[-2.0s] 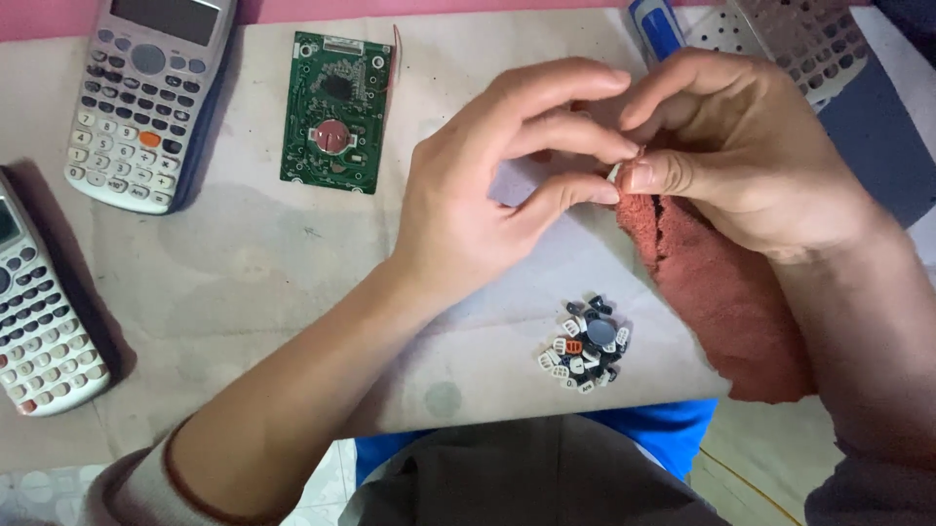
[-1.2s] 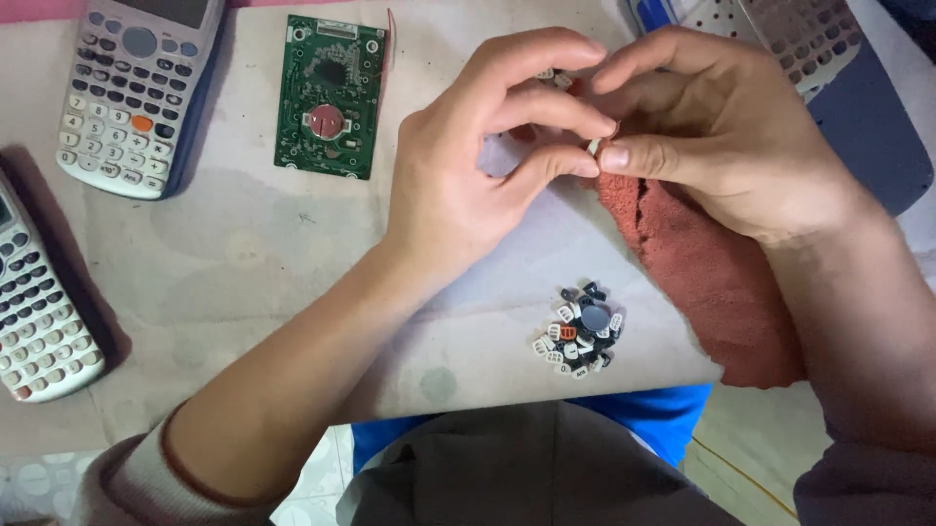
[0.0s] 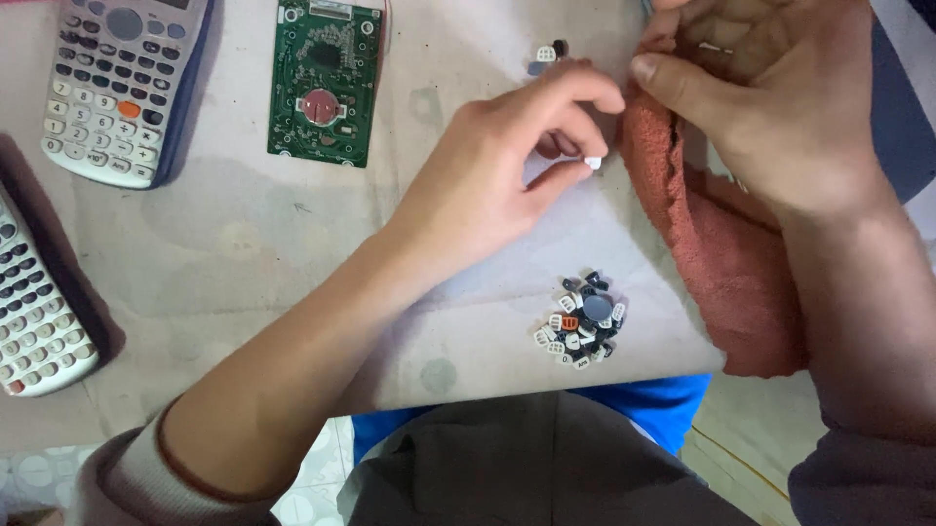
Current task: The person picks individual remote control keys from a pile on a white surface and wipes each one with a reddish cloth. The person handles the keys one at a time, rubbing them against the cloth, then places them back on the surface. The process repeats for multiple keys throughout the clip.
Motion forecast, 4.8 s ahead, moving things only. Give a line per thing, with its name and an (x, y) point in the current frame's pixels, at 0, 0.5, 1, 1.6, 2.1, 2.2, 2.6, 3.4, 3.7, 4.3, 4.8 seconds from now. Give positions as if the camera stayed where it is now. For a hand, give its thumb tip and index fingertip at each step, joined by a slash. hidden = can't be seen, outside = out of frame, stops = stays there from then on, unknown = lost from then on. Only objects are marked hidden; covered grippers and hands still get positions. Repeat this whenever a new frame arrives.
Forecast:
reddish cloth: (714, 245) (711, 244) (708, 246) (707, 250) (704, 247) (703, 247) (710, 255) (711, 267) (716, 267) (711, 260) (715, 250)
white calculator key: (592, 162) (580, 185) (589, 280) stops
small blue-gray calculator key: (537, 67) (537, 67) (537, 67) (544, 76) (551, 83) (552, 85) (572, 106) hidden hidden (610, 123) (602, 91)
left hand: (587, 177)/(615, 116) (572, 194)/(619, 151) (595, 285)/(631, 287) (510, 87)/(564, 37) (516, 94)/(570, 6) (531, 98)/(577, 9) (584, 119)/(596, 50) (614, 142)/(574, 82) (611, 126)/(587, 123) (612, 112)/(609, 108) (598, 87)/(599, 80)
right hand: (634, 63)/(652, 48) (632, 63)/(638, 38) (615, 71)/(646, 36) (612, 82)/(639, 37) (611, 82)/(636, 40) (605, 91)/(635, 40) (591, 117)/(617, 37) (604, 162)/(649, 55) (605, 150)/(655, 63) (623, 137)/(628, 41) (638, 102)/(648, 8)

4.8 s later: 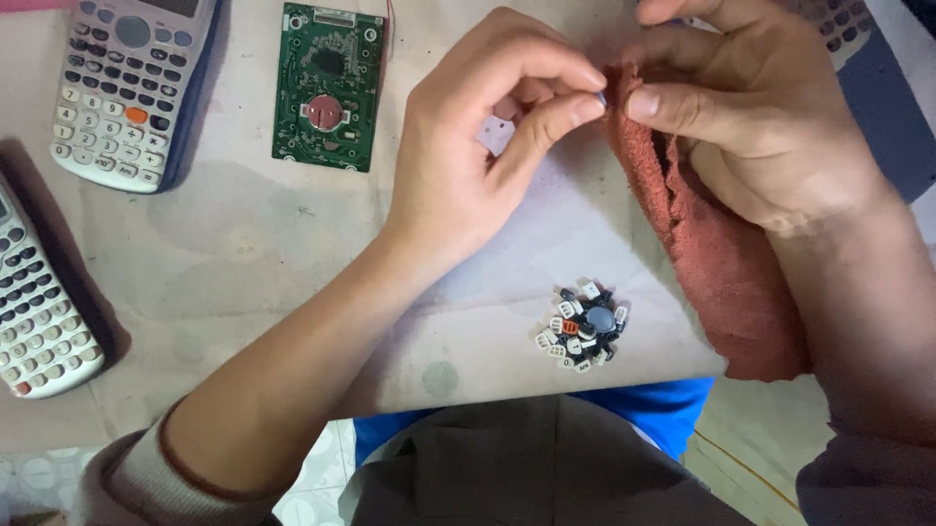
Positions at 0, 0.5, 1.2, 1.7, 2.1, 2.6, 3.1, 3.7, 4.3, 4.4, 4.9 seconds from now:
small blue-gray calculator key: (601, 99) (614, 136) (614, 131) (610, 134) (616, 131) (606, 130) (593, 102) (605, 120) (601, 103) (587, 86) (604, 114)
left hand: (596, 97)/(598, 89) (611, 124)/(609, 125) (610, 124)/(620, 104) (600, 109)/(615, 111) (615, 121)/(619, 105) (608, 116)/(606, 118) (591, 101)/(597, 90) (609, 119)/(618, 100) (605, 111)/(589, 111) (593, 93)/(571, 98) (602, 117)/(593, 117)
right hand: (637, 110)/(647, 18) (626, 149)/(612, 71) (630, 142)/(609, 66) (626, 138)/(610, 60) (632, 140)/(622, 67) (624, 143)/(615, 70) (637, 102)/(646, 43) (617, 131)/(622, 66) (649, 83)/(658, 61) (634, 109)/(645, 41) (619, 131)/(624, 63)

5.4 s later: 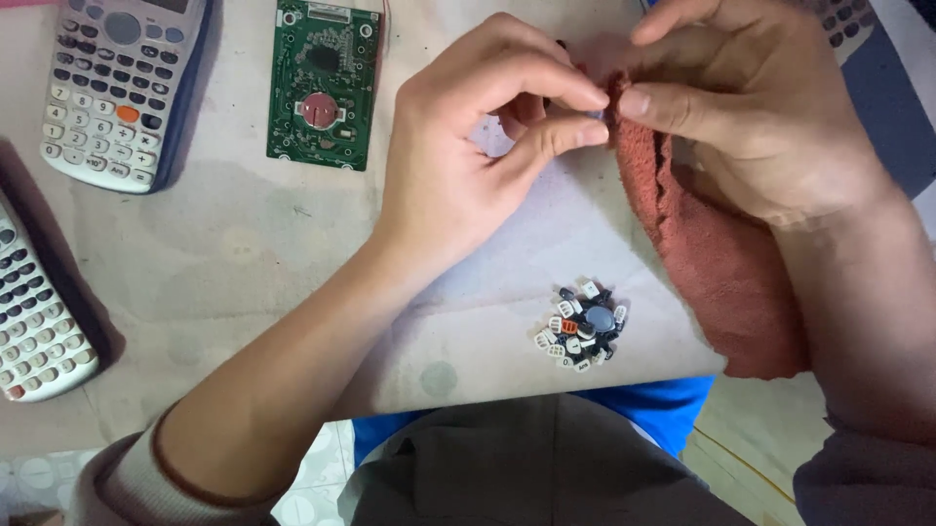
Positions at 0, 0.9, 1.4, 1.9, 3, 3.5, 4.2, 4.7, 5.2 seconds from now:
reddish cloth: (714, 256) (716, 249) (717, 252) (712, 254) (702, 274) (705, 258) (701, 275) (709, 269) (709, 266)
small blue-gray calculator key: (600, 114) (609, 238) (588, 304) stops
white calculator key: hidden (541, 91) (541, 91) hidden hidden hidden (600, 143) (611, 134) (610, 125)
left hand: (614, 120)/(604, 108) (614, 246)/(630, 244) (615, 229)/(642, 228) (496, 115)/(571, 89) (594, 122)/(563, 64) (592, 115)/(556, 58) (590, 134)/(599, 94) (610, 136)/(599, 73) (603, 112)/(596, 47)
right hand: (628, 103)/(638, 38) (640, 62)/(653, 27) (625, 75)/(642, 42) (607, 92)/(624, 43) (583, 126)/(626, 72) (612, 116)/(621, 22) (619, 155)/(599, 66) (631, 148)/(624, 68) (627, 144)/(611, 48)

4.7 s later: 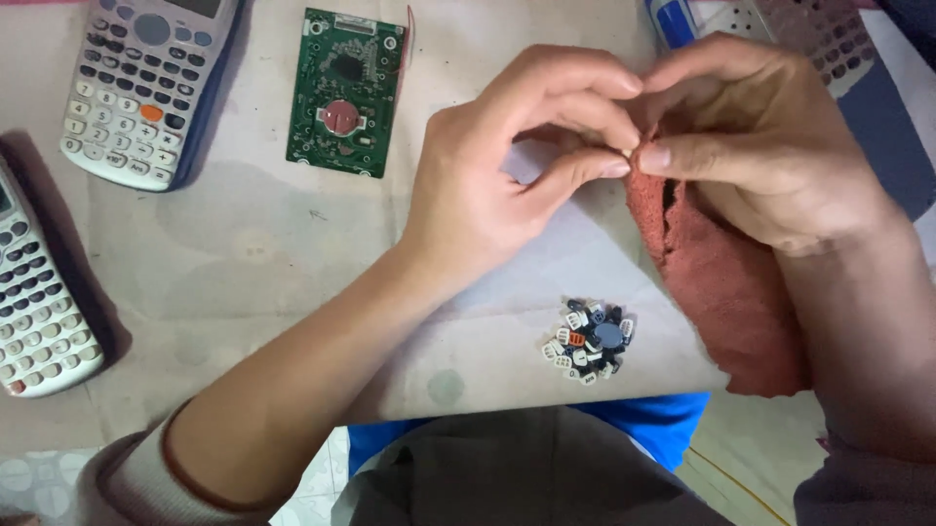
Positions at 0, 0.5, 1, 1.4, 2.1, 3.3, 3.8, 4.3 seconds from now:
reddish cloth: (720, 285) (720, 282) (719, 274) (719, 279) (699, 285) (720, 272) (727, 277) (718, 283)
white calculator key: (627, 152) (627, 143) (611, 124) (584, 117) hidden (614, 256) hidden hidden
left hand: (630, 154)/(625, 93) (625, 131)/(624, 69) (612, 121)/(595, 39) (577, 124)/(573, 41) (602, 139)/(557, 56) (614, 262)/(644, 244) (627, 223)/(655, 200) (548, 138)/(591, 76)
right hand: (646, 166)/(642, 90) (642, 162)/(629, 71) (652, 120)/(660, 51) (635, 102)/(655, 49) (592, 160)/(629, 83) (624, 111)/(644, 57) (614, 122)/(636, 66) (613, 122)/(635, 67)

